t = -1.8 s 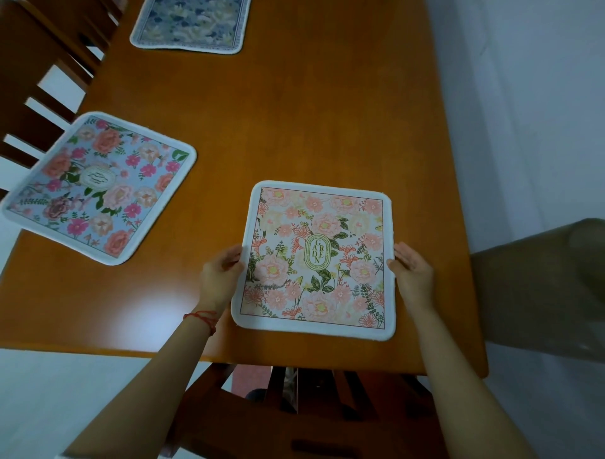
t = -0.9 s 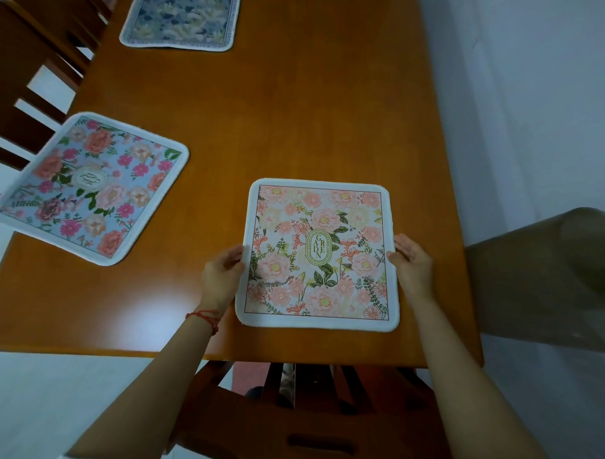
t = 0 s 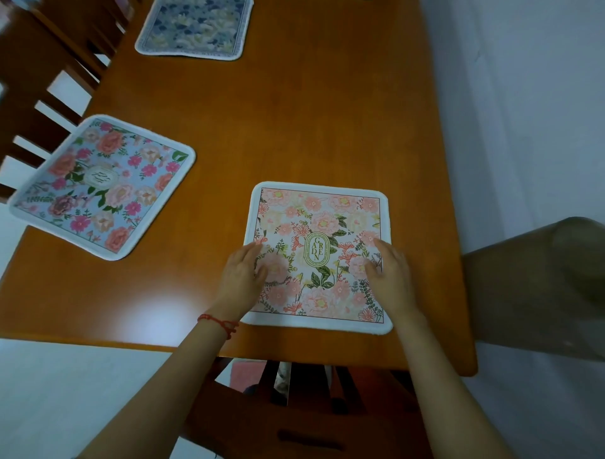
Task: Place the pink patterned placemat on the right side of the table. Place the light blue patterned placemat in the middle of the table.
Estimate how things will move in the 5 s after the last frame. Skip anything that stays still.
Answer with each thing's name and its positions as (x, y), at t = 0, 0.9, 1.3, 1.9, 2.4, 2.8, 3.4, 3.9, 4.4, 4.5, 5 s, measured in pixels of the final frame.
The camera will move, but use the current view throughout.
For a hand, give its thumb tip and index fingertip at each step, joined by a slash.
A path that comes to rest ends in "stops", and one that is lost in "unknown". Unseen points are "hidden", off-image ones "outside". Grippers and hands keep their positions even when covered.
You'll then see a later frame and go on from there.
left hand: (264, 266)/(261, 245) (171, 336)/(148, 314) (33, 455)/outside outside outside outside outside outside outside outside outside
right hand: (366, 259)/(375, 238) (257, 290)/(258, 256) (72, 397)/(93, 340) outside outside outside outside outside outside outside outside

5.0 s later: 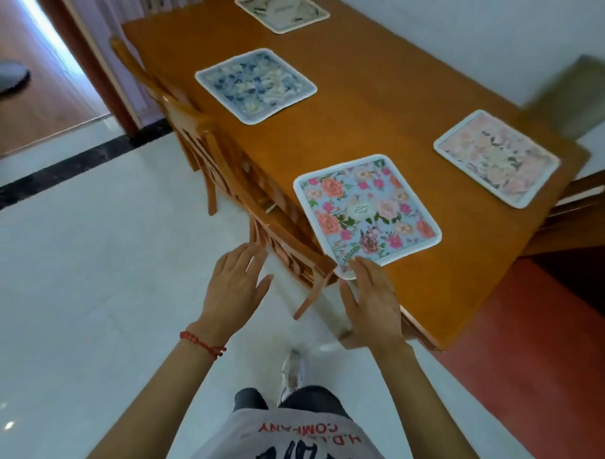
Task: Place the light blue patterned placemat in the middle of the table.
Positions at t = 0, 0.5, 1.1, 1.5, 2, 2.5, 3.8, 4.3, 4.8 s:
light blue placemat with pink roses: (362, 210) (362, 210) (362, 210) (362, 210) (360, 211) (361, 209) (346, 171) stops
left hand: (272, 268)/(259, 258) (315, 204)/(301, 203) (322, 178)/(331, 167) (342, 168)/(347, 167) (337, 171)/(346, 163) (337, 162)/(339, 161) (314, 135)/(315, 135) (309, 137)/(315, 132) (305, 138)/(310, 135)
right hand: (342, 270)/(349, 265) (371, 240)/(382, 229) (381, 211)/(394, 220) (385, 238)/(401, 244) (394, 244)/(403, 250) (402, 244)/(405, 245) (388, 194)/(392, 196) (384, 195)/(390, 195) (387, 198)/(392, 198)

